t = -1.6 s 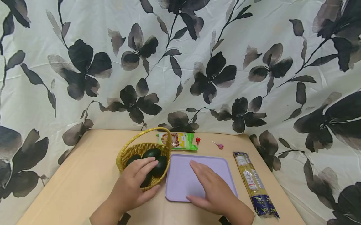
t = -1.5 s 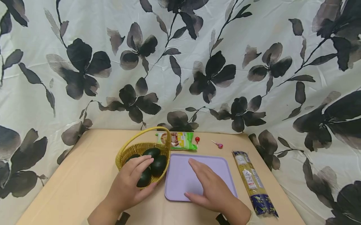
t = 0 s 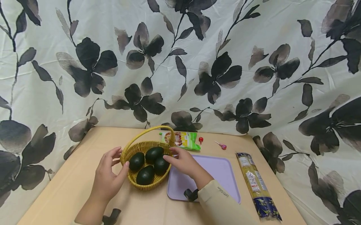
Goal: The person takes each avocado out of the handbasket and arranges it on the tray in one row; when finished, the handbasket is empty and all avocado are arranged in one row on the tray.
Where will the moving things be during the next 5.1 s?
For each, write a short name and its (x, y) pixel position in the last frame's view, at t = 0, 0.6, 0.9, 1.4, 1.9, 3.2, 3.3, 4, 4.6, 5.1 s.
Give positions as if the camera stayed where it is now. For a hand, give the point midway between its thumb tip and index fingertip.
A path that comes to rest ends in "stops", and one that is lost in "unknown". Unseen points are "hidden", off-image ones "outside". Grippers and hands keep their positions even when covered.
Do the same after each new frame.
dark green avocado: (161, 166) (161, 166) (161, 166) (160, 165) (160, 166) (158, 159) (158, 158) (157, 149) (164, 147) (173, 148)
right hand: (164, 153) (155, 153) (152, 154) (150, 157) (152, 160) (151, 153) (150, 149) (150, 142) (157, 141) (168, 142)

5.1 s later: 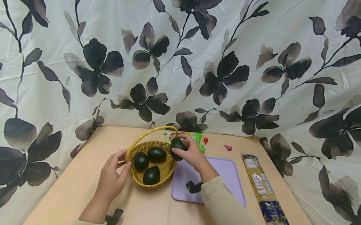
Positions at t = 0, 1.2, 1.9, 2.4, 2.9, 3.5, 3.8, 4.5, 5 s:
dark green avocado: (178, 149) (185, 167) (180, 174) stops
right hand: (173, 143) (184, 160) (178, 168) (179, 167) (188, 159) (185, 152) (179, 148) (164, 147) (157, 146)

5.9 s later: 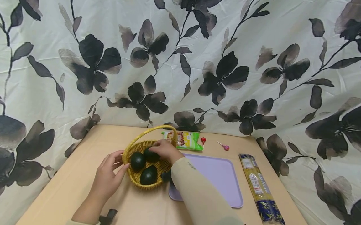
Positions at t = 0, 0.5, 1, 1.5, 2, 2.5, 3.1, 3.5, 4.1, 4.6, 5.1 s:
dark green avocado: (152, 155) (151, 156) (150, 156) (150, 155) (150, 150) (151, 148) (154, 148) (159, 151) (165, 153) (180, 153) (187, 156)
right hand: (148, 149) (149, 150) (146, 153) (146, 154) (145, 146) (144, 142) (147, 142) (153, 144) (164, 150) (176, 152) (180, 154)

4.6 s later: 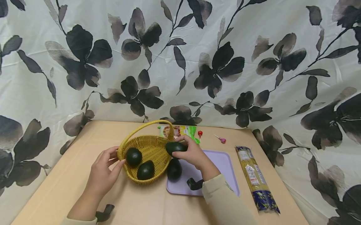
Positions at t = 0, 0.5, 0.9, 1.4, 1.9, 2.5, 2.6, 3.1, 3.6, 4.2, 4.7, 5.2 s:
dark green avocado: (176, 149) (184, 152) (188, 157) (190, 162) (190, 167) (190, 169) (190, 169) (191, 166) stops
right hand: (172, 148) (176, 150) (180, 153) (183, 159) (185, 162) (185, 164) (185, 164) (187, 160) (178, 151) (153, 148) (142, 154) (140, 159)

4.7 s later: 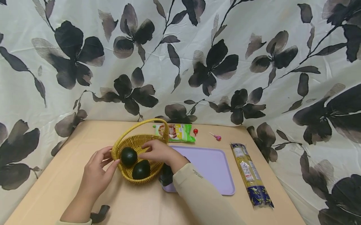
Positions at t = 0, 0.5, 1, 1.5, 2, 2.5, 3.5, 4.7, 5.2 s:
dark green avocado: (141, 170) (141, 170) (141, 170) (142, 170) (145, 167) (146, 157) (154, 144) (190, 147) (196, 152)
right hand: (137, 153) (135, 158) (135, 164) (134, 167) (138, 162) (139, 155) (145, 139) (183, 143) (191, 148)

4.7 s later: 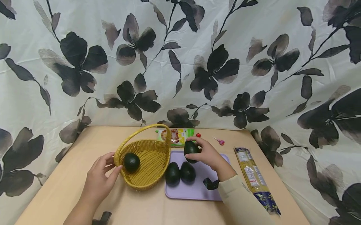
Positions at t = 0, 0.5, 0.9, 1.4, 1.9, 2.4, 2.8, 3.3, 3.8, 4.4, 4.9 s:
dark green avocado: (191, 152) (198, 157) (200, 161) (202, 167) (202, 172) stops
right hand: (185, 148) (193, 152) (198, 156) (200, 163) (200, 167) (199, 168) (200, 168) (203, 165) (197, 159) (179, 151) (159, 149)

